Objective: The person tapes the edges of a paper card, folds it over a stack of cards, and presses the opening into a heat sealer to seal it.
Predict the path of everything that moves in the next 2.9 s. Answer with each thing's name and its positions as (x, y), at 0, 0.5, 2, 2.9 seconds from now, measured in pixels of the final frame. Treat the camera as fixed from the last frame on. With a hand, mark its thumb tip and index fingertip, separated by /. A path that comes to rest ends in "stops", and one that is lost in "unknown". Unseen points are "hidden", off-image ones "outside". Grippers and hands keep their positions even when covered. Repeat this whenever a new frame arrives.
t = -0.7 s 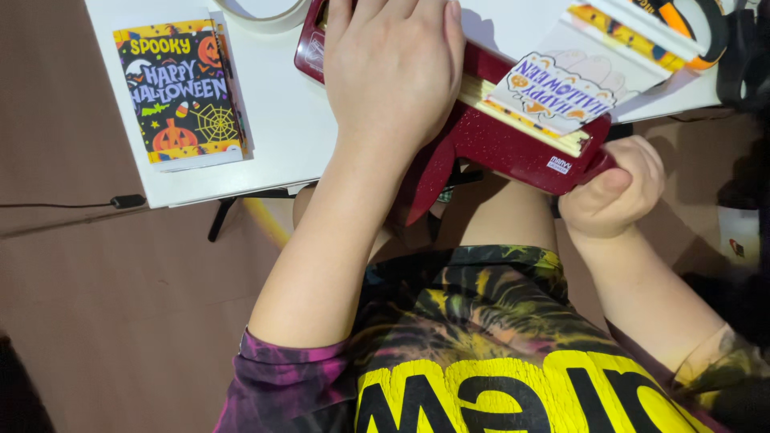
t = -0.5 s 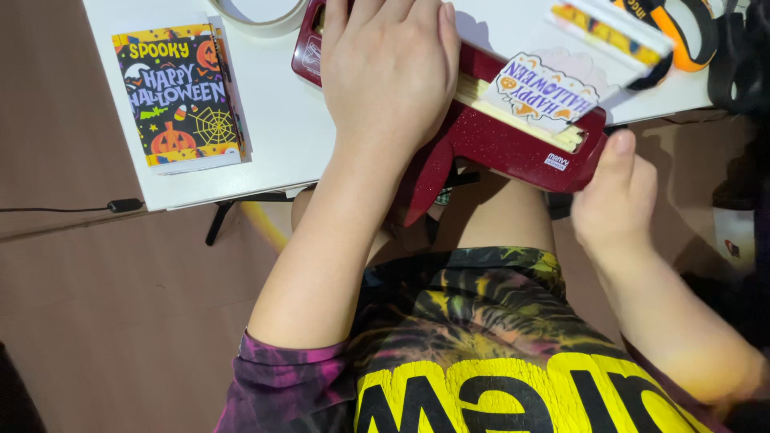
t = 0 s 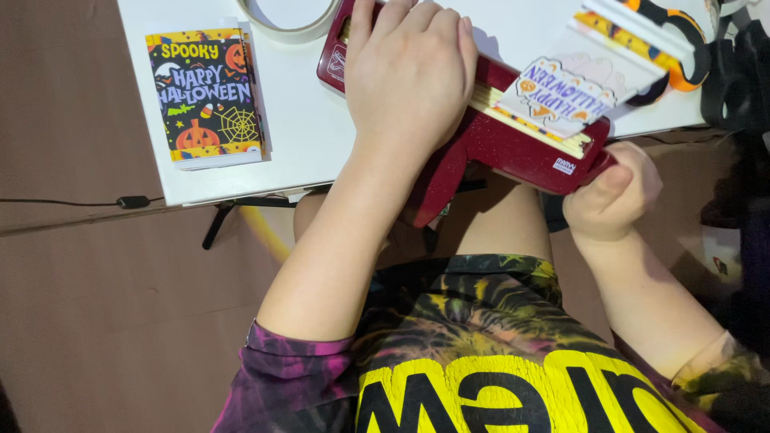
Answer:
dark red paper crimper: (475, 114) (476, 119) (539, 108) outside
white Happy Halloween paper packet: (590, 72) (582, 86) outside (430, 124)
black-handled scissors: (735, 60) (735, 60) (735, 60) (733, 29)
left hand: (464, 16)/(446, 47) (466, 18)/(454, 35) outside (481, 135)/(472, 121)
right hand: (619, 174)/(593, 169) (629, 159)/(591, 166) (615, 209)/(641, 171) (736, 87)/(765, 56)

